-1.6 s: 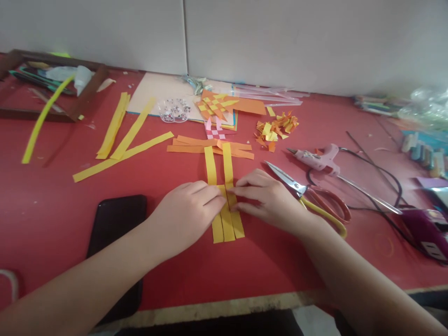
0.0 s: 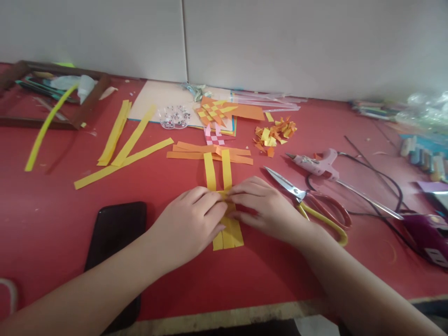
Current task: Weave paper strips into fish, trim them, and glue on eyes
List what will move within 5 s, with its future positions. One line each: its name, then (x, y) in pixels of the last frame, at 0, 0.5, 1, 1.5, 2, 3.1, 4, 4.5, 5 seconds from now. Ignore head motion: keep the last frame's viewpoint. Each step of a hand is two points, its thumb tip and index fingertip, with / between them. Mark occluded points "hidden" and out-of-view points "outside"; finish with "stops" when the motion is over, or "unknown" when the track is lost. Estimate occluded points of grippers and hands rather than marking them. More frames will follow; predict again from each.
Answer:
orange paper strip: (217, 149) (217, 149) (217, 149) (217, 149) (217, 149) (215, 148) outside (226, 191) (237, 215)
yellow paper strip: (211, 187) (212, 187) (212, 188) (212, 188) (212, 188) (212, 205) stops
left hand: (223, 220)/(224, 208) (227, 228)/(227, 204) (219, 212)/(215, 210) (217, 212)/(214, 210) (219, 211)/(212, 215) (238, 263)/(250, 224) (236, 295)/(251, 226) (232, 239)/(202, 214) (223, 217)/(226, 212)
right hand: (232, 209)/(225, 204) (235, 204)/(225, 203) (238, 201)/(230, 199) (235, 204)/(230, 203) (236, 199)/(232, 196) (216, 155)/(216, 149) outside (258, 203)/(245, 186) (234, 219)/(221, 207)

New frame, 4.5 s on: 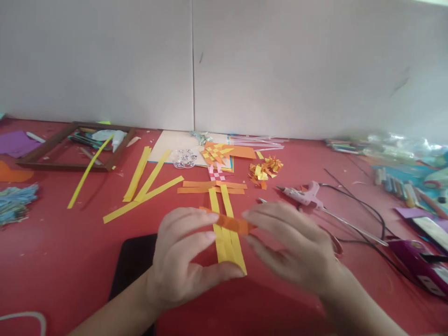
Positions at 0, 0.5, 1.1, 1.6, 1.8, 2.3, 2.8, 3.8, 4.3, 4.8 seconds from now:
orange paper strip: (231, 224) (239, 242) (228, 222) (225, 230) (223, 231) (222, 229) (222, 226) (219, 288) (243, 288) (243, 288)
pink hot glue gun: (305, 196) (305, 196) (305, 196) (305, 196) (305, 196) (305, 196) (305, 196) (304, 196) (289, 203) (266, 213)
left hand: (237, 261)/(217, 241) (229, 245)/(231, 240) (217, 222)/(217, 223) (217, 230)/(219, 226) (221, 235)/(218, 232) (212, 222)/(213, 220) (209, 221)/(208, 215) (230, 279)/(229, 276) (226, 287)/(230, 284) (237, 272)/(235, 281)
right hand: (253, 232)/(243, 220) (237, 247)/(226, 236) (250, 223)/(244, 221) (244, 216)/(247, 226) (244, 216)/(248, 224) (242, 220)/(242, 213) (238, 221)/(239, 211) (311, 191)/(300, 188) unknown

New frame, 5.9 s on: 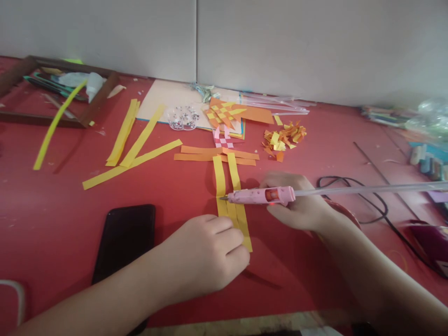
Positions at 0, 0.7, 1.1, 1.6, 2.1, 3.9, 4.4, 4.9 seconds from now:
orange paper strip: (252, 273) (252, 273) (252, 273) (252, 273) (252, 273) (252, 273) (252, 273) (240, 264)
pink hot glue gun: (260, 196) (260, 196) (251, 187) (276, 175) (279, 188) (271, 184) (335, 170) (334, 173)
left hand: (239, 249)/(233, 259) (259, 272)/(239, 260) (266, 297)/(236, 262) (268, 308)/(235, 262) (275, 318)/(235, 266) (267, 313)/(249, 237) (268, 314)/(251, 238) (231, 255)/(220, 257)
right hand: (268, 200)/(268, 201) (271, 201)/(280, 203) (274, 192)/(238, 193) (292, 184)/(282, 191) (298, 194)/(308, 194) (291, 187)/(306, 187) (349, 176)/(337, 168) (354, 167)/(342, 161)

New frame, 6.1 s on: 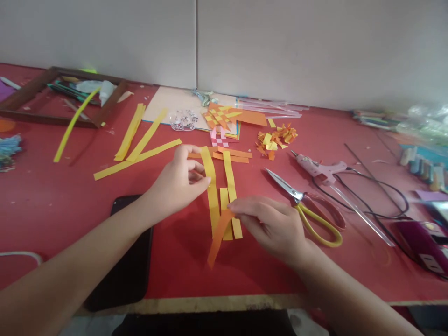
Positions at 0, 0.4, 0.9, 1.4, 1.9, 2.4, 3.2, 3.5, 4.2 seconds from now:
orange paper strip: (227, 216) (215, 229) (207, 222) (212, 220) (212, 220) (214, 222) (210, 227) (213, 213) (218, 193)
yellow paper strip: (211, 189) (221, 188) (228, 193) (235, 197) (235, 198) (236, 202) (235, 205) (237, 205) (243, 200)
left hand: (211, 179)/(201, 156) (217, 184)/(212, 158) (223, 192)/(217, 167) (227, 198)/(226, 180) (225, 197)/(220, 186) (226, 199)/(218, 190) (227, 200)/(220, 192) (217, 187)/(221, 186) (233, 204)/(233, 209)
right hand: (240, 211)/(230, 214) (229, 221)/(227, 222) (224, 217)/(232, 223) (226, 214)/(241, 222) (225, 214)/(241, 221) (225, 218)/(243, 225) (226, 219)/(237, 219) (230, 208)/(233, 216) (238, 203)/(236, 206)

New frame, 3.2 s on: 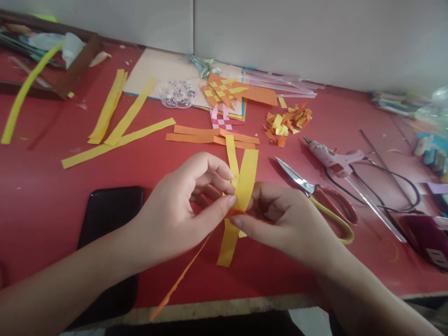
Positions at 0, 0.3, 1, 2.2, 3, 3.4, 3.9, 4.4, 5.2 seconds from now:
orange paper strip: (212, 231) (216, 214) (223, 190) (217, 197) (213, 201) (212, 201) (215, 203) (218, 208) (217, 185)
yellow paper strip: (242, 201) (243, 200) (252, 195) (243, 196) (243, 196) (242, 196) (242, 197) (245, 198) (239, 200)
left hand: (234, 198)/(226, 187) (221, 181)/(227, 180) (242, 203)/(241, 208) (245, 204)/(240, 200) (244, 206)/(236, 203) (243, 204)/(236, 206) (244, 206)/(237, 199) (246, 214)/(235, 194) (234, 189)/(240, 190)
right hand: (231, 218)/(244, 217) (236, 205)/(239, 214) (248, 200)/(244, 203) (247, 206)/(250, 216) (247, 206)/(250, 217) (247, 205)/(250, 216) (245, 206)/(249, 217) (245, 203)/(244, 206) (243, 204)/(240, 200)

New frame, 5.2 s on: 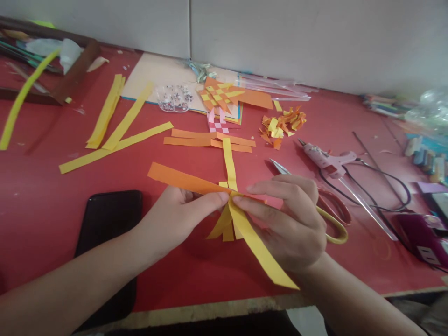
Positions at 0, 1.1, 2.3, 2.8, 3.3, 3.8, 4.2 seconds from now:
orange paper strip: (214, 189) (216, 185) (218, 186) (216, 190) (216, 190) (217, 198) (217, 194)
yellow paper strip: (234, 203) (234, 201) (234, 208) (231, 202) (230, 207) (241, 200) (241, 195)
left hand: (230, 192)/(236, 193) (235, 196)/(234, 199) (227, 185)/(222, 172) (222, 182)/(213, 184) (222, 183)/(212, 183) (231, 194)/(221, 191) (225, 184)/(217, 183)
right hand: (239, 206)/(236, 202) (241, 198)/(242, 203) (237, 198)/(239, 206) (224, 227)/(222, 213) (228, 216)/(222, 200) (250, 180)/(247, 203) (239, 203)/(236, 204)

